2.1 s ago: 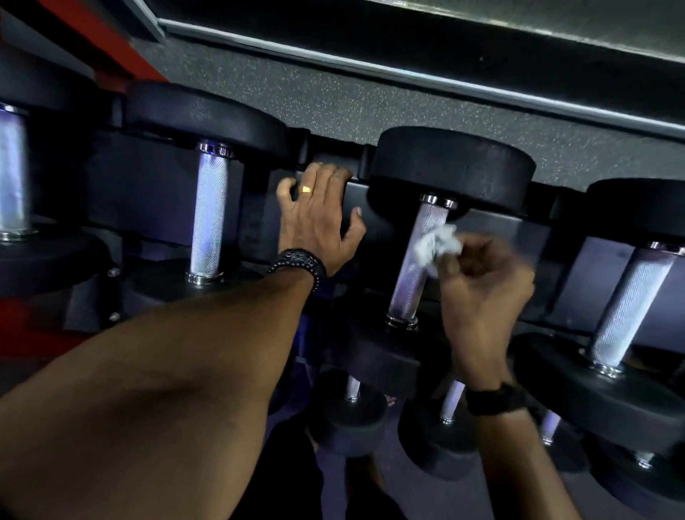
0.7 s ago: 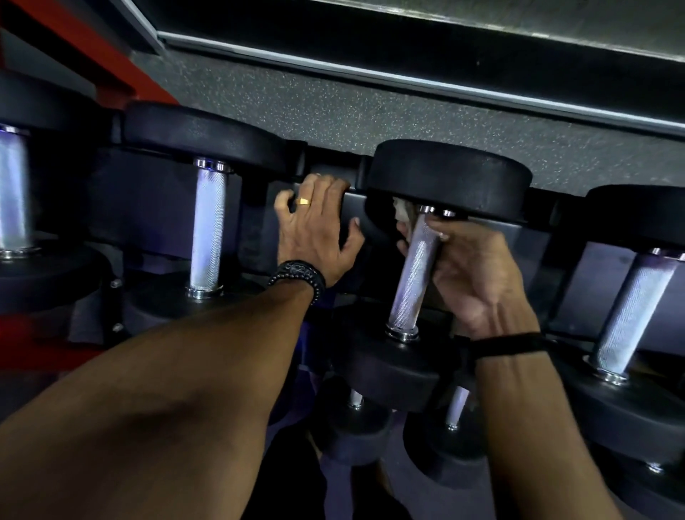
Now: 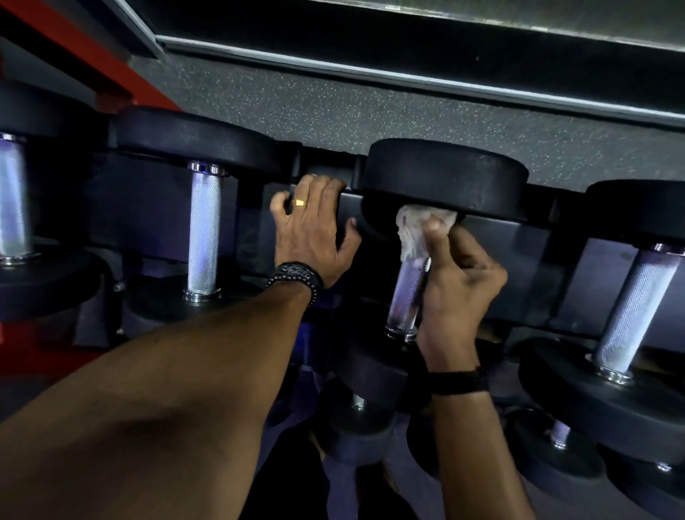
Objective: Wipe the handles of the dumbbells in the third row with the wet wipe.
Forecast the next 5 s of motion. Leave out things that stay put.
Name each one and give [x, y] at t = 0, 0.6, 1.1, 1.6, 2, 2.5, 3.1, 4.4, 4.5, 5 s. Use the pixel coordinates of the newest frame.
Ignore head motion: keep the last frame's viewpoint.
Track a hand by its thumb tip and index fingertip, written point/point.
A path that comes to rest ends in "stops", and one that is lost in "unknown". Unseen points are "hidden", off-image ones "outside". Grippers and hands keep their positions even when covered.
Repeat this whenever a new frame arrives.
white wet wipe: [420, 228] [439, 223] [443, 290] [397, 287] [398, 287] [404, 301] [394, 288] [173, 293] [174, 294] [184, 289]
left hand: [347, 219]/[332, 187] [348, 219]/[333, 187] [347, 221]/[332, 187] [348, 221]/[333, 189] [354, 223]/[338, 194] [172, 200]/[192, 198] [182, 188]/[171, 172] [188, 191]/[172, 163] [188, 190]/[171, 161] [188, 187]/[171, 157]
right hand: [429, 222]/[420, 232] [427, 233]/[423, 222] [441, 275]/[426, 291] [412, 299]/[414, 289] [413, 305]/[417, 296] [412, 312]/[421, 277] [417, 294]/[420, 291] [202, 292]/[178, 287] [198, 294]/[173, 290] [171, 289]/[223, 271]

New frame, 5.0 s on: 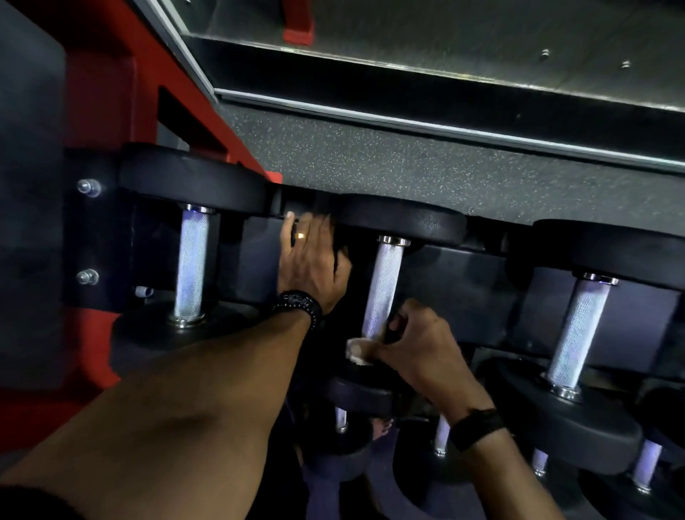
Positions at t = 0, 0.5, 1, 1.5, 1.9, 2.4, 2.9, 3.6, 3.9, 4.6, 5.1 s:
white wet wipe: [360, 351] hidden hidden hidden hidden [355, 327] [354, 346] [389, 328] [404, 263] [396, 309] [358, 316]
right hand: [349, 351]/[394, 333] [384, 345]/[383, 333] [387, 340]/[387, 339] [383, 339]/[387, 342] [375, 348]/[373, 335] [341, 344]/[352, 333] [335, 340]/[347, 328] [375, 336]/[392, 321] [410, 268]/[433, 254] [393, 319]/[391, 328] [386, 325]/[372, 313]

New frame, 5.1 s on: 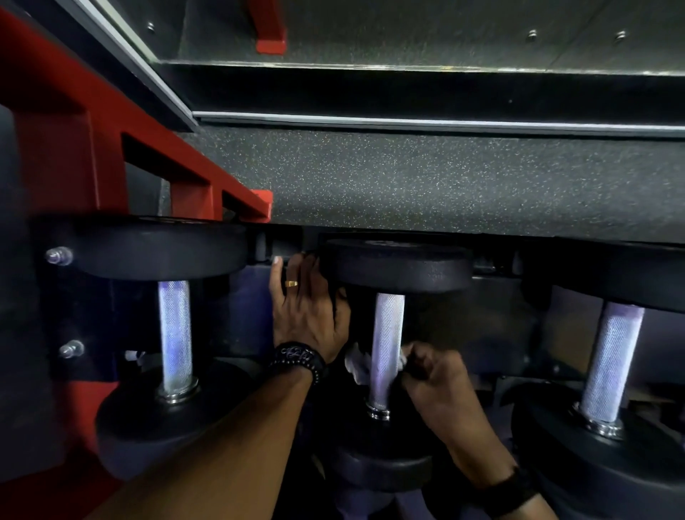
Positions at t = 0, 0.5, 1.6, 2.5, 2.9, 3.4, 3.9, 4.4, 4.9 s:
white wet wipe: [364, 365] [352, 366] [407, 373] [363, 357] [373, 306] [361, 301] [356, 308] [415, 306] [413, 307]
right hand: [396, 370]/[379, 362] [395, 354]/[371, 348] [400, 378]/[402, 376] [388, 357]/[364, 353] [403, 304]/[413, 299] [405, 333]/[390, 300] [367, 291]/[384, 305] [413, 299]/[408, 308] [401, 306]/[396, 315]

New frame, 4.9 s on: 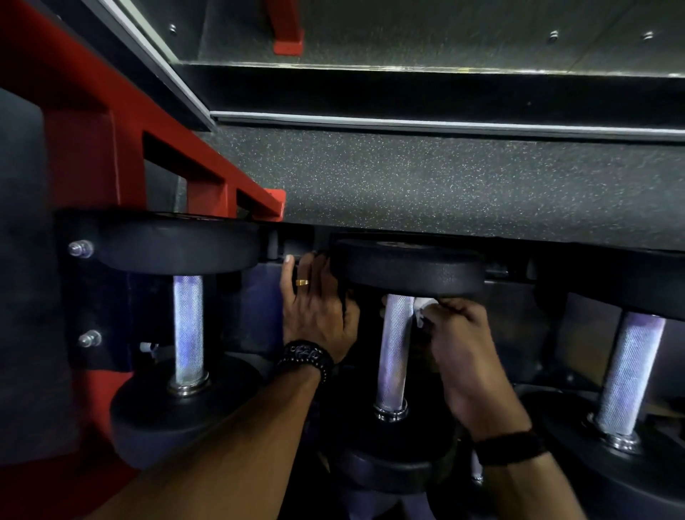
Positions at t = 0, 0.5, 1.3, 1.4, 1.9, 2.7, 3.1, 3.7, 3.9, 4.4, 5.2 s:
white wet wipe: [423, 309] [423, 308] [414, 303] [415, 303] [421, 322] [378, 346] [354, 353] [364, 365] [348, 367] [225, 358] [182, 368]
left hand: [344, 293]/[327, 258] [344, 292]/[328, 257] [341, 285]/[324, 254] [341, 286]/[324, 254] [342, 283]/[325, 259] [324, 317]/[328, 283] [135, 286]/[145, 267] [189, 260]/[159, 229] [189, 261]/[160, 231] [179, 259]/[160, 232] [190, 262]/[161, 229]
right hand: [410, 308]/[405, 316] [416, 314]/[419, 312] [384, 304]/[389, 306] [401, 298]/[397, 302] [416, 328]/[417, 324] [388, 378]/[388, 365] [371, 374]/[373, 367] [354, 371]/[381, 365] [336, 365]/[353, 363] [218, 357]/[220, 363] [137, 330]/[179, 354]

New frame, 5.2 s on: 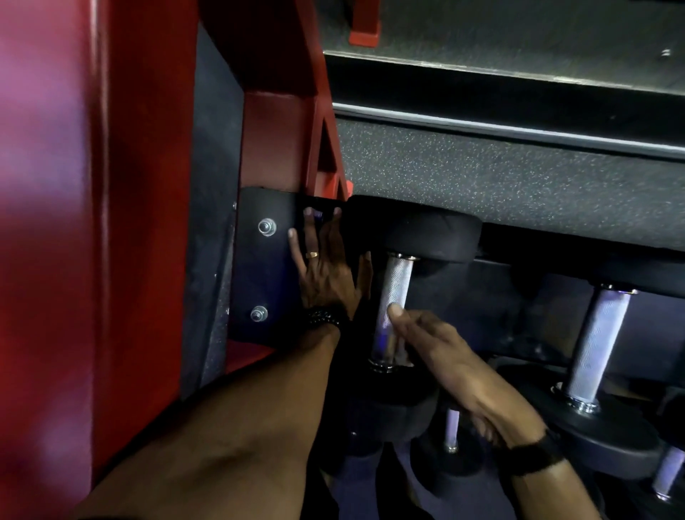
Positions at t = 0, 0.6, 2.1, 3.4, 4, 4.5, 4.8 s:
white wet wipe: [384, 348] [363, 354] [400, 346] [373, 320] [390, 309] [397, 343] [380, 294]
left hand: [362, 248]/[334, 213] [362, 246]/[336, 215] [361, 246]/[332, 215] [348, 240]/[335, 214] stops
right hand: [384, 309]/[382, 335] [352, 316]/[355, 335] [404, 345]/[390, 338] [361, 308]/[370, 289] [397, 313]/[406, 302] [393, 344]/[380, 344] [399, 310]/[382, 302]

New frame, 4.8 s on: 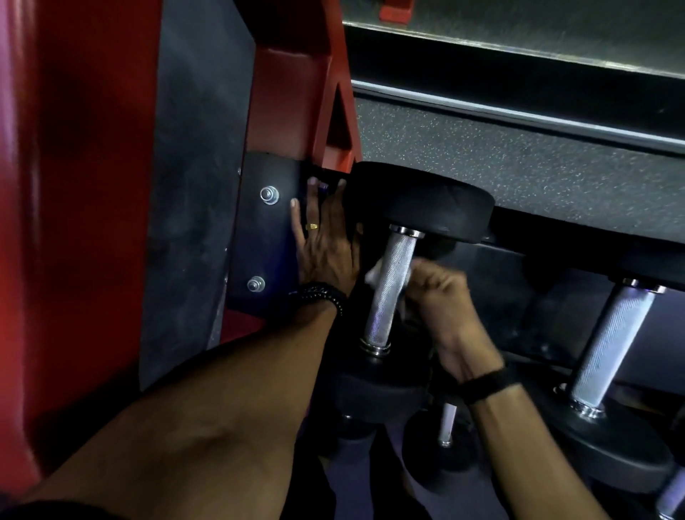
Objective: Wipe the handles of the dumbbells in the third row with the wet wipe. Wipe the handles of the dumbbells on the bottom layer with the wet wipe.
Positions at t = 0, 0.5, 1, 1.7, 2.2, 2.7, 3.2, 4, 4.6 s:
white wet wipe: [380, 274] [422, 257] [417, 247] [380, 249] [421, 257] [421, 250] [409, 276] [428, 508] [378, 438]
left hand: [353, 221]/[338, 188] [354, 216]/[338, 186] [359, 221]/[345, 188] [360, 222]/[343, 186] [356, 222]/[347, 185] [354, 220]/[338, 186] [358, 223]/[341, 186] [328, 405]/[313, 361] [330, 417]/[308, 409]
right hand: [398, 292]/[380, 282] [415, 258]/[423, 251] [417, 274]/[413, 250] [386, 226]/[401, 243] [426, 247]/[429, 258] [410, 265]/[410, 254] [403, 256]/[411, 264] [438, 511]/[441, 485] [383, 434]/[382, 433]

